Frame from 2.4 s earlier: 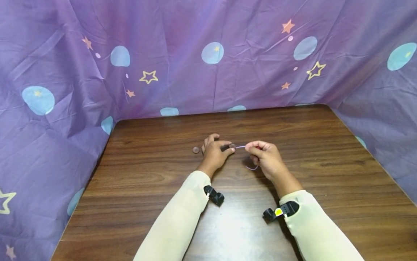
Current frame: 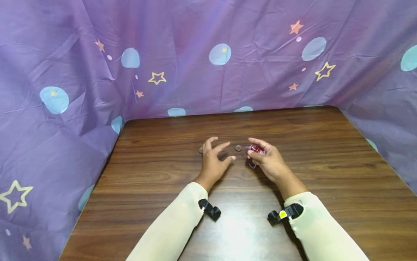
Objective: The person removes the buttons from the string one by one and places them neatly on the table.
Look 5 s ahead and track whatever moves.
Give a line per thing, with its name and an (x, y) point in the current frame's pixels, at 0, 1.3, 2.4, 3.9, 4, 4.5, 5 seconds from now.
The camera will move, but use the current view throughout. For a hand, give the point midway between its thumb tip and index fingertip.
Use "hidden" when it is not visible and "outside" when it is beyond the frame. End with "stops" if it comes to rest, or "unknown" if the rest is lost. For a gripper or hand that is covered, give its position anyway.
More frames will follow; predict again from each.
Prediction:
purple string with buttons: (254, 152) (253, 154) (249, 157) (247, 155) stops
red button: (253, 149) (245, 151) (237, 157) (233, 156) (230, 155) (220, 156) (212, 156)
left hand: (237, 150) (238, 156) (242, 158) (239, 157) (236, 156) (226, 156) (218, 157)
right hand: (253, 146) (249, 150) (243, 157) (247, 156) stops

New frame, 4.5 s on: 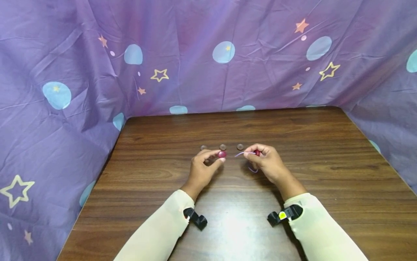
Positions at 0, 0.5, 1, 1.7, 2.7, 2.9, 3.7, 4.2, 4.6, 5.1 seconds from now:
red button: (222, 154) (214, 155) (208, 155) (202, 156) stops
red button: hidden hidden hidden hidden (256, 152) (256, 151) (253, 149) (252, 148) (247, 148) (245, 151)
left hand: (228, 155) (220, 155) (215, 155) (210, 156) (210, 158) (210, 158) (210, 158) (209, 155) (209, 151) (210, 150)

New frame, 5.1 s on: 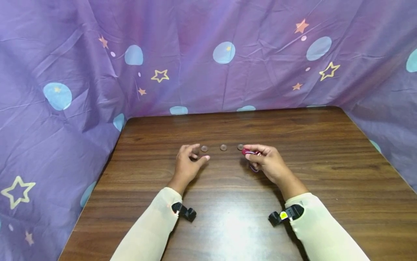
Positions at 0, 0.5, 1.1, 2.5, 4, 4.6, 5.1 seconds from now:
purple string with buttons: (254, 154) (253, 156) (252, 157) (248, 158) (248, 158) (245, 157) (244, 157)
red button: (246, 152) (243, 154) (242, 156) (237, 158) (227, 156) (222, 155) (222, 157)
left hand: (211, 150) (221, 152) (238, 155) (242, 160) (233, 157) (228, 156) (227, 158)
right hand: (249, 151) (247, 155) (247, 156) (243, 158) (249, 157) stops

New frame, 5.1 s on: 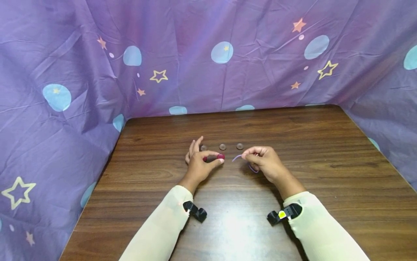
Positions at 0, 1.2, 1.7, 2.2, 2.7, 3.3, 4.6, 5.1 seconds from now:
purple string with buttons: (243, 156) (243, 155) (243, 156) (247, 156) (249, 156) (247, 154) (252, 155) (252, 155)
red button: hidden hidden hidden (250, 154) (250, 153) (246, 152) (243, 152) (242, 153)
left hand: (226, 157) (229, 156) (230, 157) (229, 156) (229, 155) (227, 154) (231, 150) (236, 152)

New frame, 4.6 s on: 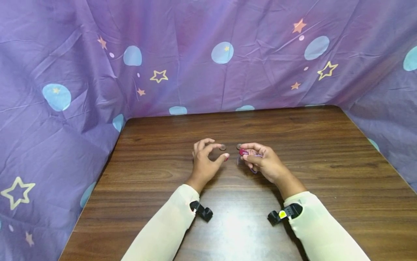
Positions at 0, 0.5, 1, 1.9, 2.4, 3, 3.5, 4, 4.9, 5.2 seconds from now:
purple string with buttons: (252, 155) (252, 155) (252, 156) (251, 158) (251, 157) (252, 156) (257, 156) (264, 156) (268, 154) (270, 153)
red button: (243, 152) (242, 153) (240, 155) (238, 158) (237, 157) (236, 157) (238, 156) (241, 155) stops
left hand: (231, 151) (236, 153) (241, 157) (242, 159) (241, 159) (241, 158) (244, 157) (246, 157) stops
right hand: (246, 152) (246, 153) (246, 155) (244, 157) (245, 156) (247, 157) (253, 157) (260, 155) (269, 152) (272, 150)

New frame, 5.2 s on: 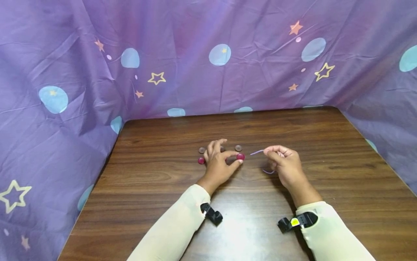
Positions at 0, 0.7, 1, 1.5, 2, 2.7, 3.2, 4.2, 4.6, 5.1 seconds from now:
purple string with buttons: (268, 154) (269, 153) (269, 152) (266, 155) (264, 155) (263, 154) (262, 154) (255, 157) (251, 159) (244, 166)
left hand: (246, 157) (245, 157) (246, 157) (245, 158) (245, 158) (244, 158) (244, 156) (243, 160) (241, 164) (237, 168)
right hand: (270, 151) (271, 150) (271, 150) (269, 150) (271, 149) (267, 148) (264, 150) (255, 157) (252, 159) (244, 166)

